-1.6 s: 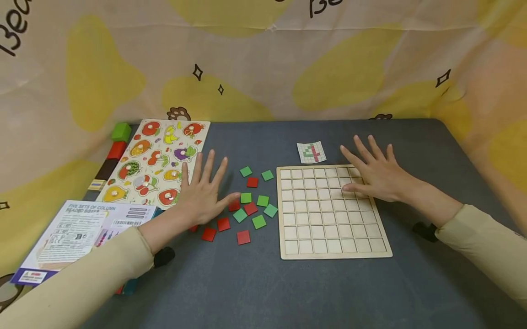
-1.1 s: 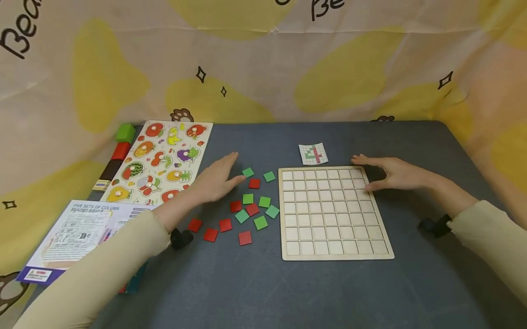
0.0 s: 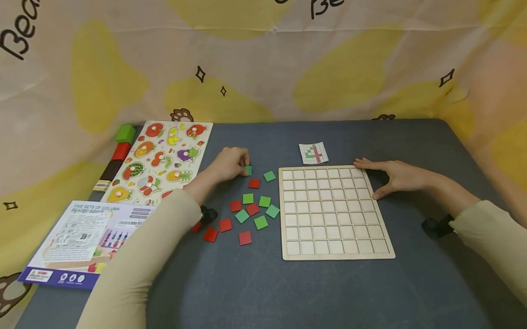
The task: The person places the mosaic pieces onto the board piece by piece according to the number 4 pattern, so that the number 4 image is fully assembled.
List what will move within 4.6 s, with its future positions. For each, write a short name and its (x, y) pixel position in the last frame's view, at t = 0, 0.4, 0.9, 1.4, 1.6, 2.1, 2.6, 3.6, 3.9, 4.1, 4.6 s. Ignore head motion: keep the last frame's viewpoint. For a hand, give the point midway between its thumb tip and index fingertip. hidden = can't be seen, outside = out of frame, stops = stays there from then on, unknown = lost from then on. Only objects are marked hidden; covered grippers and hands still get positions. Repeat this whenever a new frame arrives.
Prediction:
green square tile: (248, 171) (299, 154) (336, 170) stops
green square tile: (269, 175) (269, 175) (269, 175) (269, 175) (269, 175) (271, 176) (270, 173) (326, 182) stops
left hand: (247, 169) (296, 153) (333, 165) (331, 169) (327, 167) (272, 172) (268, 173) (326, 179) (326, 182) (325, 182) (280, 175)

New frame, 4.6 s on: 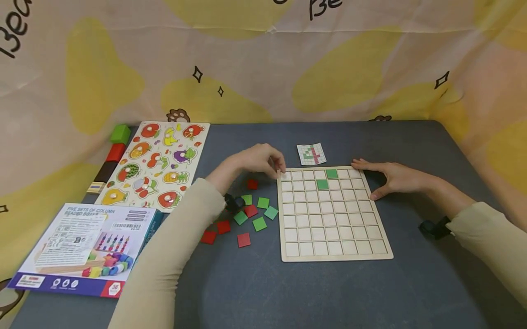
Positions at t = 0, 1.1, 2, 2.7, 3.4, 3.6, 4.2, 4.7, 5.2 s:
lime green square tile: (263, 203) (279, 175) (313, 195) stops
lime green square tile: (259, 224) (259, 224) (259, 224) (259, 224) (260, 224) (261, 221) (301, 200) (302, 208) (302, 208)
left hand: (279, 176) (278, 179) (311, 194) (274, 211) (258, 230) (258, 228) (299, 203) (299, 207) (287, 204)

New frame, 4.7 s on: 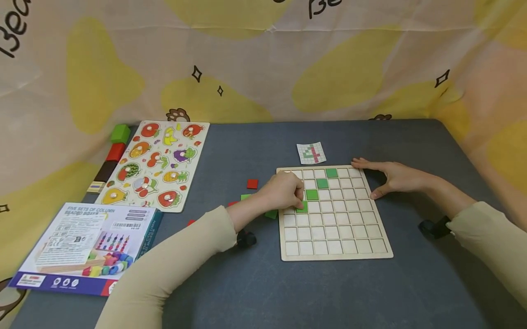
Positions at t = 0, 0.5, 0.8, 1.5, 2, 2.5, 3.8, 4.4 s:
green square tile: (272, 214) (272, 214) (272, 214) (273, 212) (302, 215) stops
lime green square tile: (245, 196) (245, 196) (245, 196) (245, 196) (245, 196) (245, 196) (243, 199) (295, 200)
left hand: (298, 207) (286, 204) (270, 213) (272, 211) (298, 213) (300, 220) (242, 201) (292, 200)

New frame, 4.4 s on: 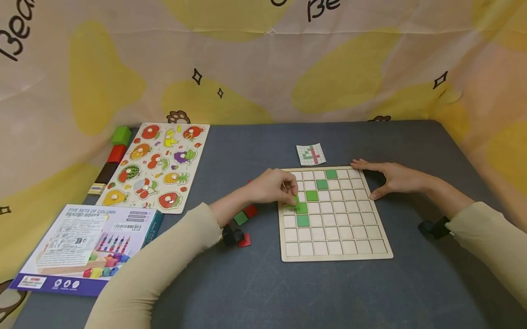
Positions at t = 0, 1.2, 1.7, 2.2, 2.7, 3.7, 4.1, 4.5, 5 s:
lime green square tile: (295, 201) (316, 220) stops
green square tile: (240, 218) (240, 218) (241, 218) (241, 216) (303, 202) (329, 219) stops
left hand: (292, 201) (286, 203) (239, 219) (240, 218) (300, 202) (320, 213) (271, 186) (248, 188) (246, 185)

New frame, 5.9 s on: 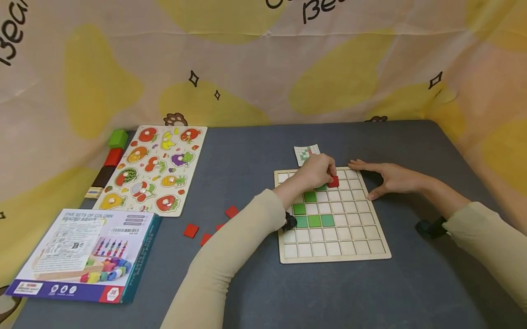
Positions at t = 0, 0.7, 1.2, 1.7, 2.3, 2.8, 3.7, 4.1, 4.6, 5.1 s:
red square tile: (252, 210) (252, 210) (252, 210) (256, 204) (321, 192) (335, 196) stops
red square tile: (242, 242) (242, 242) (242, 242) (242, 242) (242, 242) (242, 242) (242, 242) (241, 242) (261, 227) (313, 206)
left hand: (331, 179) (313, 177) (253, 204) (255, 202) (318, 189) (331, 192) (253, 226) (238, 246) (260, 230) (310, 207)

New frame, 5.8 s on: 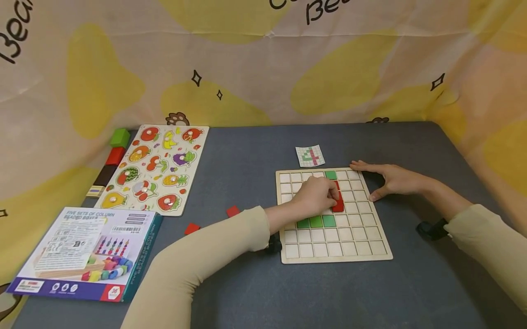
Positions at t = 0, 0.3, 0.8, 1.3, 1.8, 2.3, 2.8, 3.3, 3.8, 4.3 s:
red square tile: (232, 211) (232, 211) (232, 211) (232, 211) (234, 212) (262, 191) (328, 208) (343, 219) stops
left hand: (334, 203) (336, 205) (329, 198) (245, 198) (230, 216) (262, 192) (325, 205) (341, 217) (325, 213) (240, 225)

